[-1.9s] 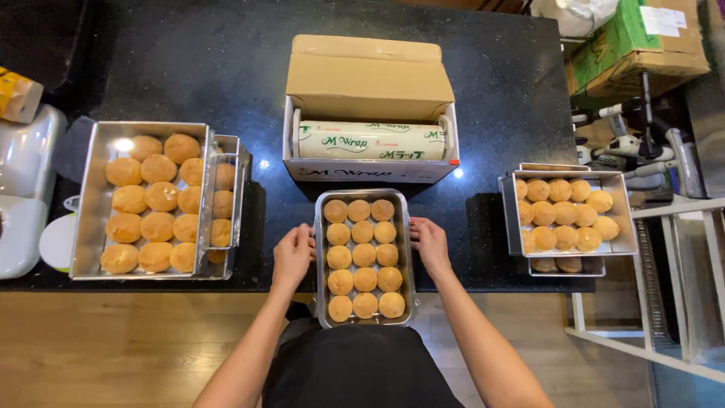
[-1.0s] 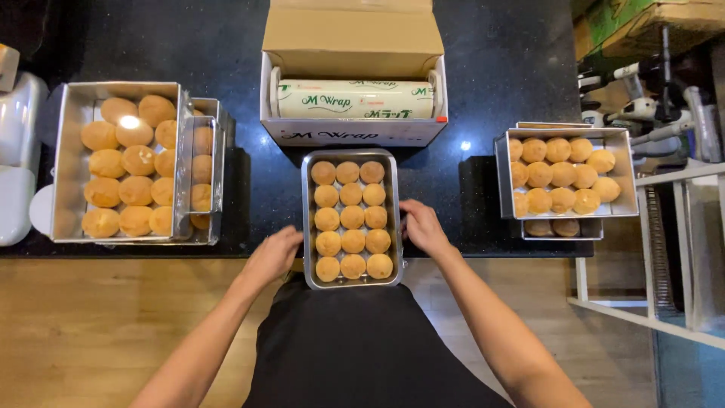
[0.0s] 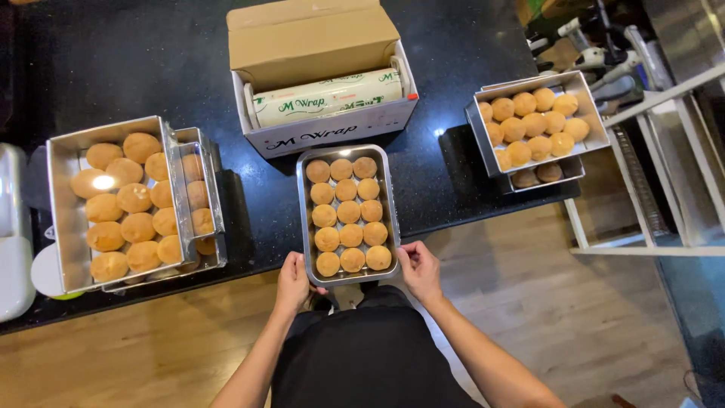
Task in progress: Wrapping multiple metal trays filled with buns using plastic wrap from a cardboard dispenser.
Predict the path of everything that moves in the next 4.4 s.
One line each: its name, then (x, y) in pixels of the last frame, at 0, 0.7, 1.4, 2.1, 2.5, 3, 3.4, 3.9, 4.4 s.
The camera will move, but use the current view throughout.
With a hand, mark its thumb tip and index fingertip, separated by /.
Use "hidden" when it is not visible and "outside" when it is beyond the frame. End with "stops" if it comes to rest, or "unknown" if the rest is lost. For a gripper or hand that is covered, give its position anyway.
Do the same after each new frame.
rounded steel tray of buns: (348, 215) (354, 214) (361, 219) (356, 204) (356, 224) (197, 234) (70, 243) (33, 241) (33, 241)
rectangular metal tray of buns: (537, 122) (537, 122) (537, 122) (537, 122) (537, 122) (537, 122) (537, 122) (537, 122) (513, 152)
left hand: (302, 256)/(310, 263) (311, 253)/(319, 261) (315, 254)/(321, 259) (311, 178)/(306, 178) (324, 271)/(323, 267) (230, 322)/(225, 316) (159, 264)/(161, 271) (197, 262)/(200, 260) (235, 146)/(215, 143)
right hand: (398, 250)/(402, 249) (407, 229)/(408, 231) (410, 236)/(405, 238) (396, 163)/(398, 170) (411, 235)/(406, 248) (300, 181)/(318, 202) (90, 152)/(144, 156) (186, 108)/(203, 108) (528, 174)/(548, 193)

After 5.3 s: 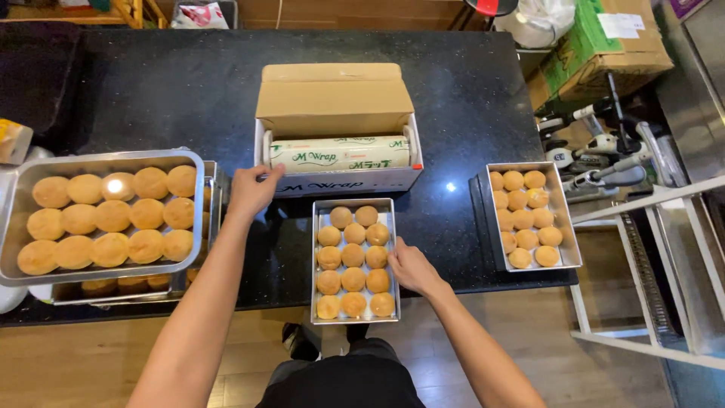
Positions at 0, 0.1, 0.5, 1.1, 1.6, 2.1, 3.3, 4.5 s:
rectangular metal tray of buns: (355, 261) (348, 259) (321, 254) stops
clear plastic wrap sheet: hidden hidden hidden (314, 158) (323, 138) (379, 319) (369, 287) (337, 286)
left hand: (282, 167)/(273, 174) (279, 166)/(272, 173) (275, 172)/(272, 175) (269, 144)/(271, 151) (248, 101)/(257, 109) outside (440, 205)/(438, 196) (280, 229)/(286, 231)
right hand: (392, 251)/(398, 247) (384, 248)/(390, 244) (389, 160)/(406, 159) (358, 158)/(382, 155) (383, 102)/(386, 111) (491, 404)/outside (424, 222)/(416, 221) (381, 224)/(380, 229)

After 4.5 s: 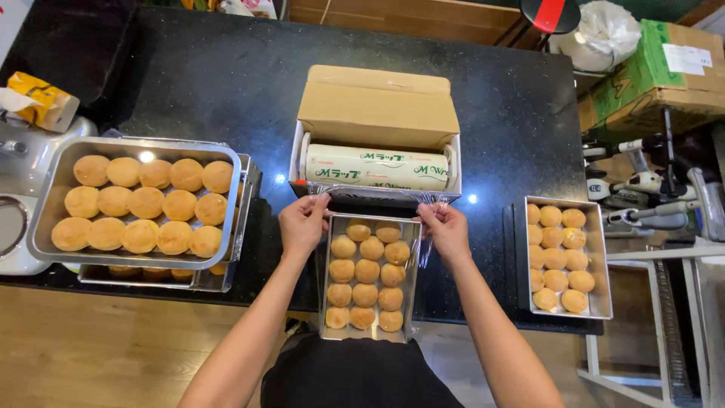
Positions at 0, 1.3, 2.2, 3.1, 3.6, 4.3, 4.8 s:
rectangular metal tray of buns: (368, 275) (375, 279) (375, 272) (373, 269) (376, 268) (372, 254) (343, 283)
clear plastic wrap sheet: (372, 261) (377, 280) (375, 276) (373, 273) (376, 271) (372, 256) (340, 286)
left hand: (326, 196)/(330, 199) (327, 239)/(324, 248) (328, 316)/(328, 318) (328, 294)/(324, 297) (329, 278)/(332, 283) (334, 223)/(332, 203) (297, 258)/(299, 227)
right hand: (423, 207)/(420, 212) (421, 232)/(420, 240) (424, 321)/(416, 323) (419, 296)/(414, 300) (420, 268)/(411, 276) (413, 219)/(414, 208) (411, 241)/(400, 234)

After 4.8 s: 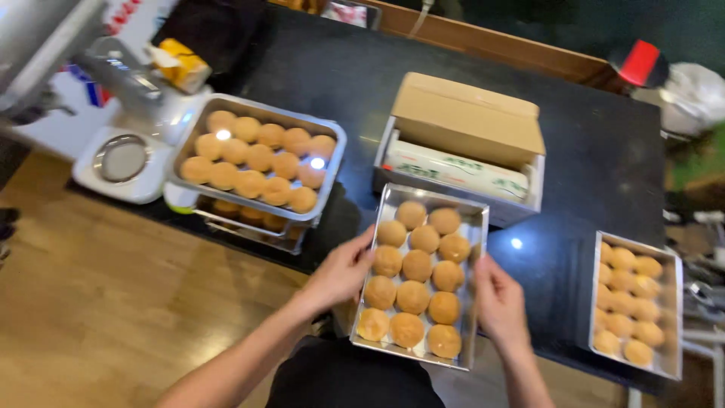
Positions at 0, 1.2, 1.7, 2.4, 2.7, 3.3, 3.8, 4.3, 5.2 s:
rectangular metal tray of buns: (419, 275) (198, 93) stops
rectangular metal tray of buns: (634, 305) (547, 290) (478, 302) (373, 286) stops
clear plastic wrap sheet: (419, 275) (198, 93) stops
clear plastic wrap sheet: hidden hidden hidden hidden (396, 165) (432, 85) (383, 293) (375, 277) (357, 269)
left hand: (369, 251)/(375, 225) (312, 182)/(310, 148) (353, 142)/(340, 142) (349, 150)/(341, 154) (347, 146)/(340, 152) (339, 29)/(347, 42) (286, 344)/(286, 348) (315, 298)/(314, 304) (324, 188)/(327, 193)
right hand: (476, 264)/(464, 257) (567, 302)/(593, 308) (510, 333)/(520, 323) (453, 193)/(471, 194) (452, 175)/(468, 182) (574, 91)/(560, 105) (429, 388)/(430, 405) (411, 329)/(406, 339) (429, 207)/(439, 208)

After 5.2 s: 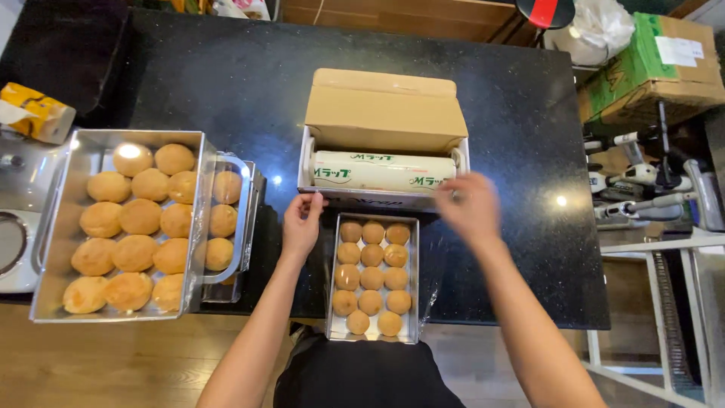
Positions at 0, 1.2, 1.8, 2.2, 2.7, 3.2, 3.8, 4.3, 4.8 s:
rectangular metal tray of buns: (374, 277) (374, 277) (375, 278) (387, 274) (389, 278) (390, 276) (399, 271) (404, 264) (393, 253)
clear plastic wrap sheet: (374, 270) (380, 266) (372, 278) (384, 276) (386, 279) (387, 277) (398, 272) (404, 263) (393, 253)
left hand: (318, 198)/(321, 201) (339, 201)/(346, 206) (337, 234)/(340, 231) (349, 242)/(351, 245) (345, 245)/(343, 256) (351, 250)/(347, 254) (363, 285)/(361, 291) (365, 283)/(363, 281) (382, 242)/(352, 213)
right hand: (432, 193)/(441, 191) (440, 211)/(432, 214) (427, 236)/(419, 229) (431, 241)/(431, 245) (436, 242)/(434, 249) (437, 246)/(435, 240) (458, 298)/(453, 284) (457, 294)/(451, 297) (414, 229)/(435, 205)

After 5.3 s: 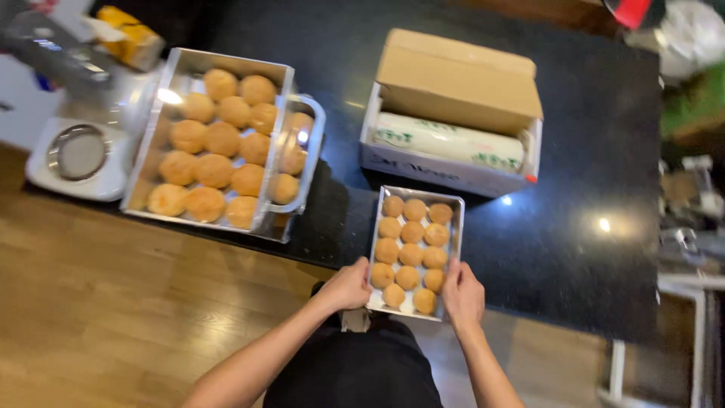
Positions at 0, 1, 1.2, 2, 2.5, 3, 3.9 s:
rectangular metal tray of buns: (413, 253) (228, 134) (221, 148) (221, 148) (221, 148) hidden hidden
cardboard plastic wrap dispenser box: (453, 125) (453, 125) (453, 125) (499, 163) (367, 264) outside outside
clear plastic wrap sheet: (413, 253) (228, 134) (221, 148) (221, 148) (221, 148) hidden hidden
left hand: (372, 284)/(364, 273) (198, 240)/(194, 243) (218, 256)/(221, 256) (398, 139)/(424, 154) (252, 274)/(266, 270) outside outside
right hand: (453, 263)/(453, 273) (181, 86)/(210, 90) (251, 41)/(278, 48) (599, 164)/(581, 160) (464, 254)/(475, 227) outside/(10, 219) outside

